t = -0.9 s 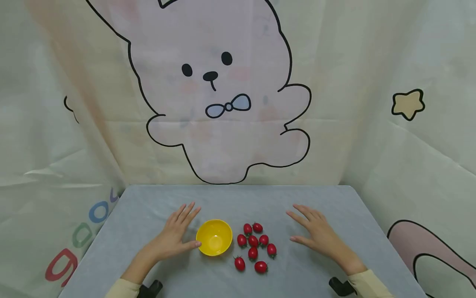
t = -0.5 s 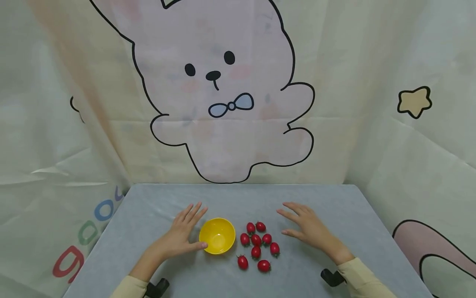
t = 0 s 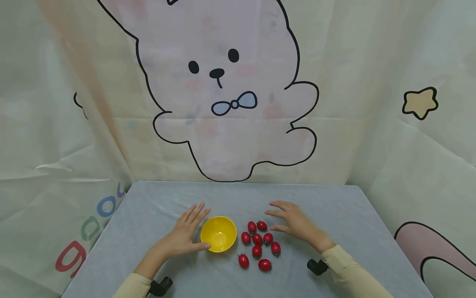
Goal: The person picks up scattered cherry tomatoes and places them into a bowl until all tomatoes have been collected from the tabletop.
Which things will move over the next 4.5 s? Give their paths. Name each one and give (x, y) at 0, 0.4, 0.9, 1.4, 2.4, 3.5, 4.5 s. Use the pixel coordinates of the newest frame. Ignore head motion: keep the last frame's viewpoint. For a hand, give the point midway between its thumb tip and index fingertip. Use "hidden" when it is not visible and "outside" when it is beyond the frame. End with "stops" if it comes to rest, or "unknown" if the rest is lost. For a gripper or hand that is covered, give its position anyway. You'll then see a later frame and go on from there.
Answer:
red cherry tomato: (262, 226) (262, 226) (262, 226) (262, 226) (262, 225) (258, 216) (238, 213)
right hand: (272, 223) (267, 225) (265, 226) (264, 227) (264, 227) (260, 220) (241, 216)

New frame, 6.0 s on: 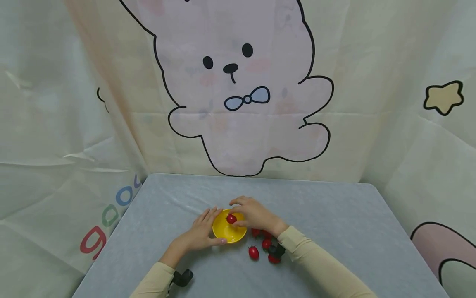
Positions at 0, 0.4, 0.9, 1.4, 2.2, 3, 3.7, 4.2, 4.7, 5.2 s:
right hand: (233, 222) (233, 223) (234, 221) (239, 213) (256, 211) (264, 219) (264, 222) (262, 223) (263, 221) (261, 216)

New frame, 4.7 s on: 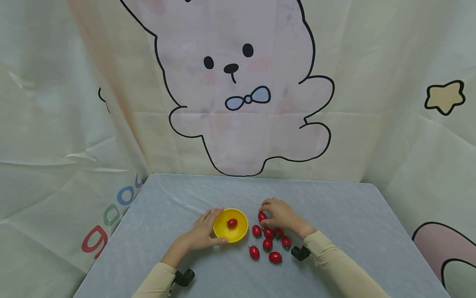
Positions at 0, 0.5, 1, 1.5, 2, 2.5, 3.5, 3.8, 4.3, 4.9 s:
red cherry tomato: (263, 217) (261, 212) (257, 209) (251, 208) (246, 209) (238, 226) (231, 235) stops
right hand: (263, 220) (262, 215) (258, 213) (252, 212) (247, 212) (242, 216) (243, 218) (245, 216) (252, 216) (257, 222)

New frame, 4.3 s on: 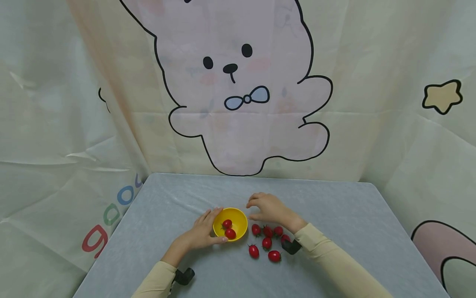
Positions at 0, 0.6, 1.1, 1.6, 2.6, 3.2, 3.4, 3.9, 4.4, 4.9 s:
red cherry tomato: (256, 230) (256, 230) (256, 230) (255, 230) (255, 229) (256, 226) (255, 224) (255, 225) (256, 220) (254, 213)
right hand: (251, 215) (257, 221) (257, 227) (257, 232) (256, 233) (257, 230) (256, 228) (257, 229) (258, 224) (256, 217)

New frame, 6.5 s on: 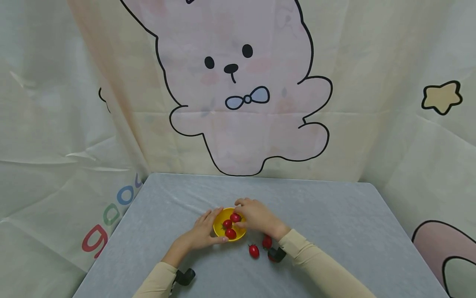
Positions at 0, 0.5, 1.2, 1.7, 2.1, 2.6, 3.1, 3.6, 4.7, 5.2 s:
right hand: (237, 222) (236, 225) (239, 221) (250, 214) (261, 218) (270, 224) (274, 231) (272, 234) (266, 232) (266, 231)

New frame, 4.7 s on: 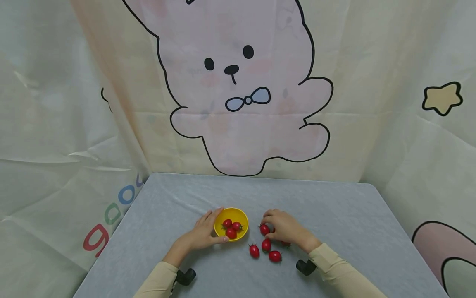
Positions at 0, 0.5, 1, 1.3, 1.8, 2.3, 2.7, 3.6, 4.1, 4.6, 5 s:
red cherry tomato: (265, 229) (264, 227) (262, 222) (260, 219) (255, 215) (248, 214) (243, 216) (237, 215) stops
right hand: (267, 232) (266, 231) (264, 226) (263, 223) (258, 219) (249, 219) (245, 220) (238, 219) (237, 219) (239, 219) (242, 219)

